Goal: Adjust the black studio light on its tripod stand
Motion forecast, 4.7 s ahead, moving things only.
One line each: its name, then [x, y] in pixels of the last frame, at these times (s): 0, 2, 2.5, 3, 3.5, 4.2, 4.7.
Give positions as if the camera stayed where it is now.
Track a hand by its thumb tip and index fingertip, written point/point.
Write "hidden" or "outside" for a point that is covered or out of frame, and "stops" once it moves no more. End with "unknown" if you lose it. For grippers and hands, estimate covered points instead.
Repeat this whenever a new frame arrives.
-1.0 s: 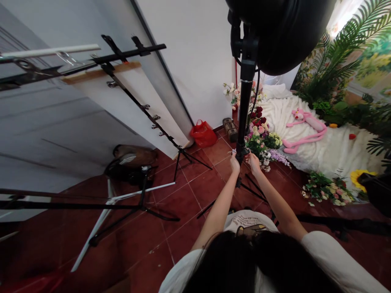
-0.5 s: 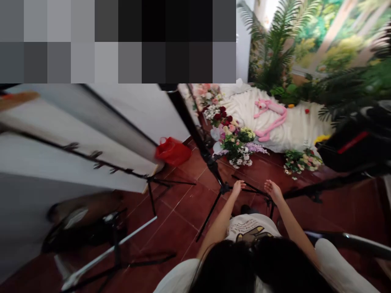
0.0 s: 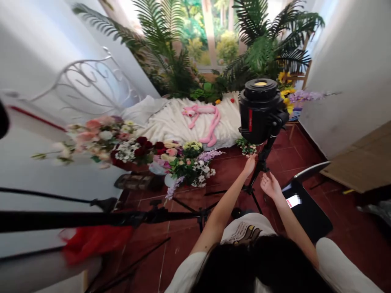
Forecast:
black studio light with red stripe, on stand: [261, 112] [258, 100] [267, 64] [268, 66] [267, 67] [264, 66] [263, 67]
right hand: [267, 172]/[265, 173] [254, 151]/[261, 151] [257, 139]/[266, 142] [265, 160]/[274, 153] [268, 166]/[269, 175] [263, 170]/[270, 174] [262, 167]/[270, 174]

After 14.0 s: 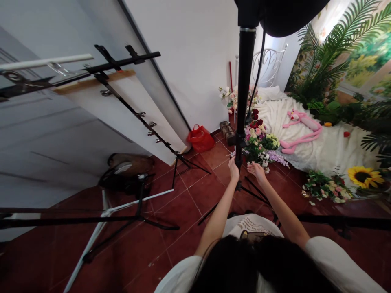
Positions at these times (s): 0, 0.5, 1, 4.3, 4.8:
left hand: [233, 162]/[237, 160] [267, 183]/[269, 188] [360, 205]/[363, 224] unknown
right hand: [252, 161]/[252, 166] [285, 195]/[285, 199] [326, 233]/[323, 234] [347, 216]/[370, 219] [341, 233]/[349, 237]

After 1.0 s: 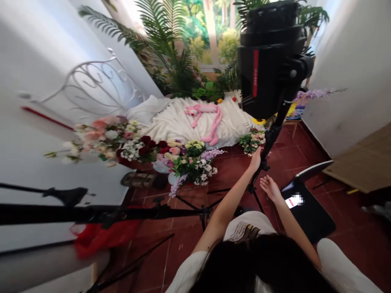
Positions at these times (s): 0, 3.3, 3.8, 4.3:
black studio light with red stripe, on stand: [270, 63] [256, 110] stops
right hand: [265, 175]/[265, 178] [259, 159]/[267, 148] [266, 170]/[271, 166] [269, 167]/[269, 170]

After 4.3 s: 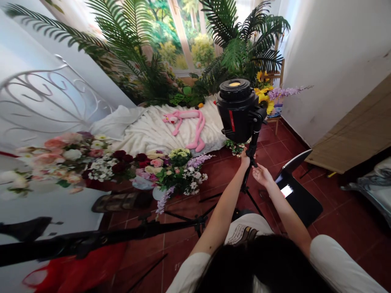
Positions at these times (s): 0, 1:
right hand: [256, 163]/[257, 166] [254, 162]/[260, 158]

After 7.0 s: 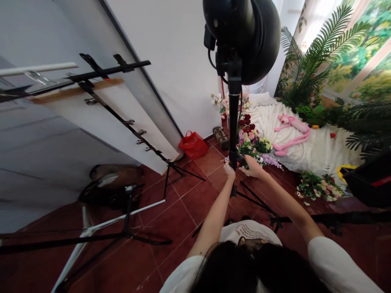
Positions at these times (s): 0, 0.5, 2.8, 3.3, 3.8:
left hand: [228, 161]/[233, 163] [228, 162]/[233, 163] [226, 163]/[232, 163] [258, 189]/[260, 190] unknown
right hand: [239, 168]/[238, 158] [240, 167]/[235, 162] [249, 163]/[245, 167] [285, 200]/[283, 198] [330, 233]/[329, 231]

